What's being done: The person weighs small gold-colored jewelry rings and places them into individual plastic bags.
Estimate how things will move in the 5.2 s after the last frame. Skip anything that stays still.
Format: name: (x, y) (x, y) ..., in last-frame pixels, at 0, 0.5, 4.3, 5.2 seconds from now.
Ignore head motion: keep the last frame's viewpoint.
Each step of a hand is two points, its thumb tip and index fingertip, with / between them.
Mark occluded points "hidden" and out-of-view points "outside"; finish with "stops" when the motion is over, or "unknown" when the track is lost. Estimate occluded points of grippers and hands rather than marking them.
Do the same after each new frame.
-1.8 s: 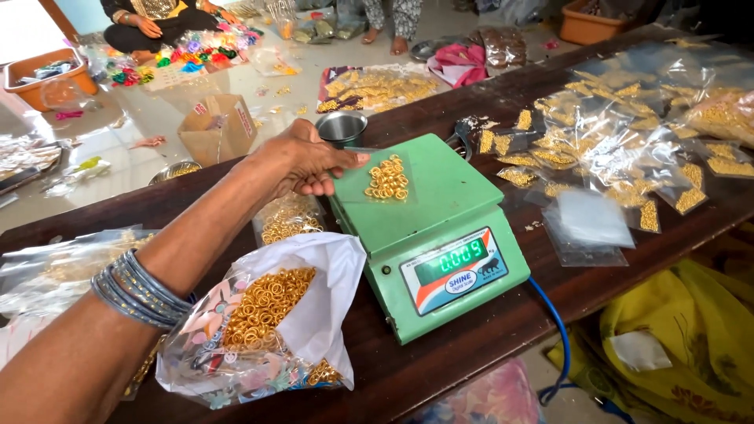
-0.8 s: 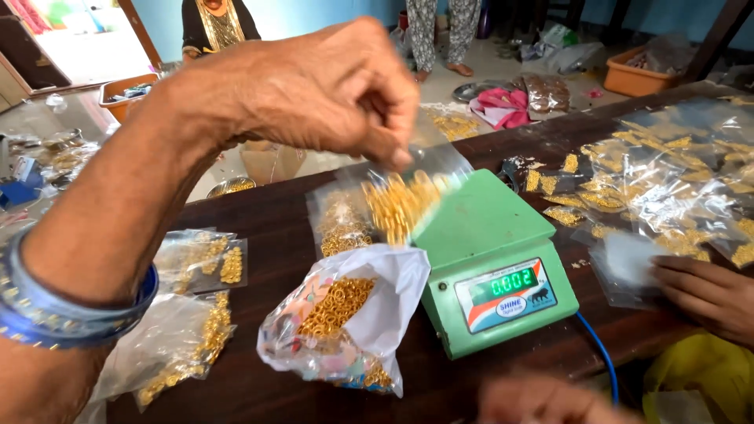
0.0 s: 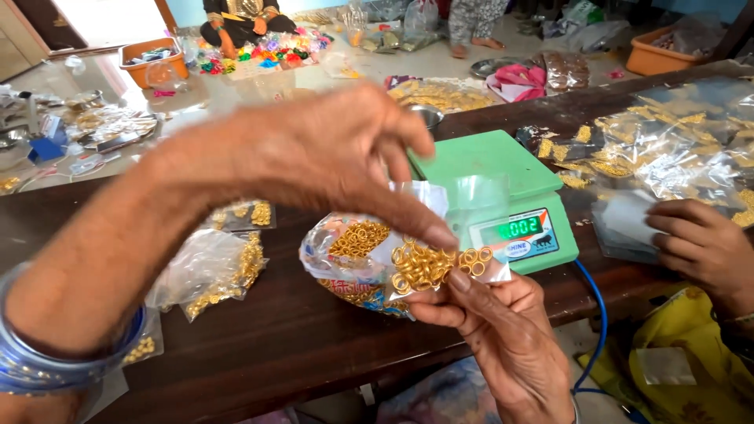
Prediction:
small clear bag of gold rings: (448, 253) (403, 263) hidden hidden
small clear plastic bag: hidden hidden (172, 401) (314, 407)
left hand: (438, 230)/(406, 186) (390, 234)/(402, 183) outside (300, 404)/(290, 407)
right hand: (464, 278)/(441, 274) (464, 267)/(443, 262) outside (349, 418)/(345, 389)

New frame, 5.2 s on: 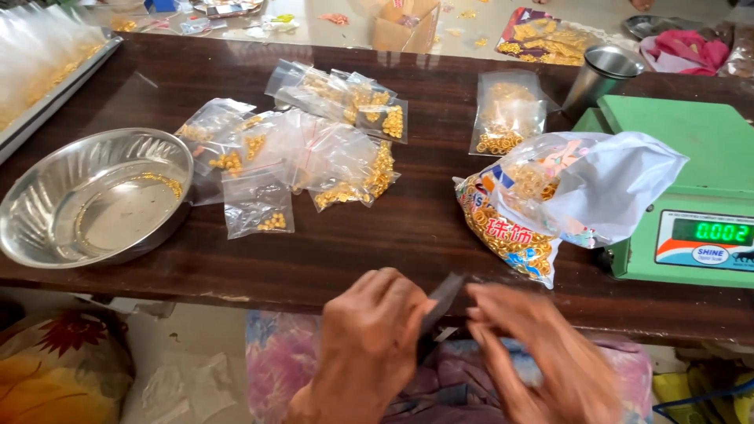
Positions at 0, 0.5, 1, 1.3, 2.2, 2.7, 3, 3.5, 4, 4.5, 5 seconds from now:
small clear plastic bag: (438, 309) (436, 300) (445, 293) (450, 285) (427, 307) (443, 301) (436, 299) (420, 267) (426, 254) (434, 222) (443, 170)
left hand: (424, 301)/(416, 301) (428, 312)/(420, 310) (429, 306)/(423, 301) (435, 321)/(442, 293) (407, 291)/(433, 264) (407, 311)/(436, 273) (398, 308)/(429, 263) (387, 279)/(413, 239) (397, 262)/(423, 223) (418, 224)/(425, 194) (432, 160)/(440, 136)
right hand: (470, 329)/(474, 302) (488, 378)/(446, 328) (461, 377)/(443, 332) (454, 365)/(439, 329) (465, 359)/(431, 307) (604, 263)/(598, 205) (556, 201)/(554, 192) (527, 196)/(511, 182) (526, 199)/(531, 181) (535, 179)/(543, 173) (545, 183)/(539, 163)

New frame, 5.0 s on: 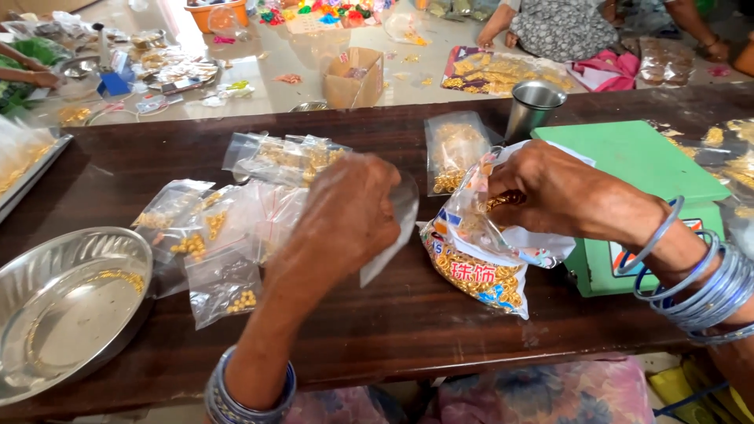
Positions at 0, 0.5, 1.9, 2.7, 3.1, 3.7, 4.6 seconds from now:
small clear plastic bag: (396, 224) (401, 214) (412, 214) (391, 178) (389, 196) (513, 107) (601, 147)
handful of gold rings: (504, 200) (508, 126) (416, 209) (397, 190) (401, 208) (532, 108) (623, 156)
left hand: (384, 216)/(387, 193) (395, 177)/(396, 167) (403, 173)/(393, 189) (384, 153)/(391, 138) (363, 159)/(391, 133) (526, 55)/(539, 42) (596, 114)/(602, 110)
right hand: (496, 221)/(487, 201) (515, 162)/(491, 144) (418, 177)/(411, 177) (560, 235)/(533, 211) (510, 247)/(505, 242) (454, 252)/(466, 252) (448, 256)/(455, 254)

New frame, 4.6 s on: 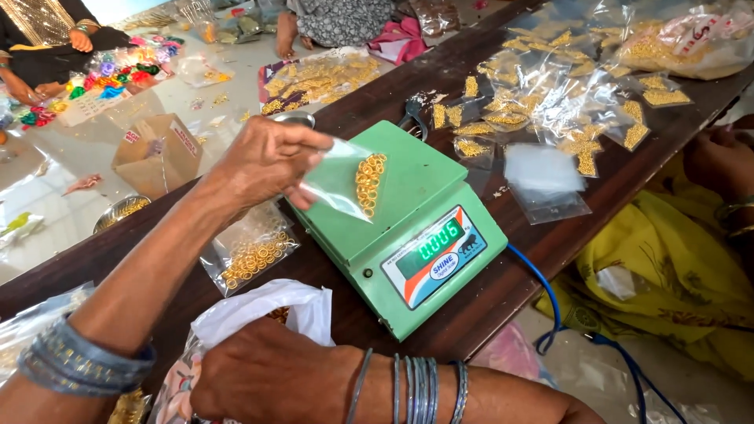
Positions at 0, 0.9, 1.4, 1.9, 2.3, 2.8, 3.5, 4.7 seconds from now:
left hand: (318, 158)/(330, 145) (266, 144)/(265, 179) (295, 160)/(280, 192) (288, 172)/(272, 200) (288, 168)/(271, 201) (291, 167)/(271, 201) (301, 179)/(285, 202) (282, 146)/(267, 188)
right hand: (221, 407)/(235, 394) (265, 398)/(266, 386) (267, 400)/(254, 383) (267, 400)/(262, 386) (250, 402)/(263, 395) (254, 400)/(261, 392) (260, 406)/(262, 389) (277, 397)/(262, 381)

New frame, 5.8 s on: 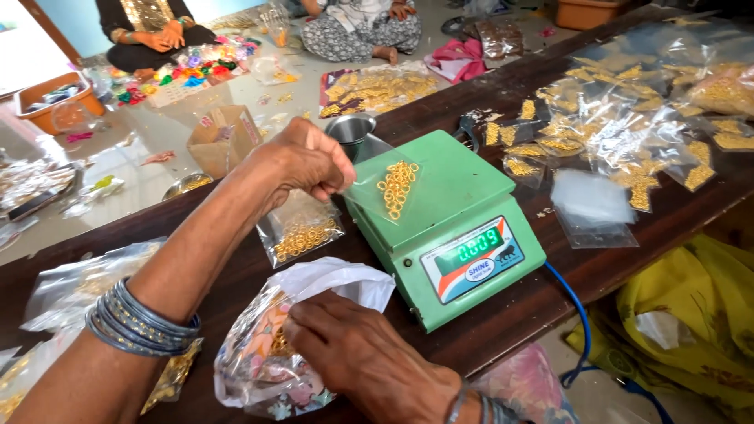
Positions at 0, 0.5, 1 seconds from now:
small clear plastic bag: (385, 184) (299, 203) outside
handful of gold rings: (397, 186) (317, 215) outside
left hand: (344, 182)/(348, 177) (251, 169)/(259, 175) (113, 368)/(147, 316)
right hand: (322, 370)/(296, 335) (420, 224)/(432, 159) (217, 371)/(214, 360)

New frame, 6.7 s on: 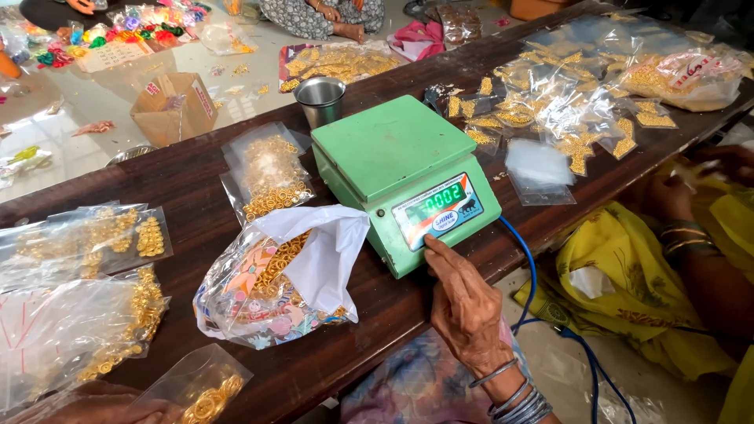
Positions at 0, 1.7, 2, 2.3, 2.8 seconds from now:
right hand: (445, 278)/(428, 251) (434, 267)/(424, 255) (448, 265)/(439, 253) (448, 261)/(444, 257) (454, 296)/(451, 288)

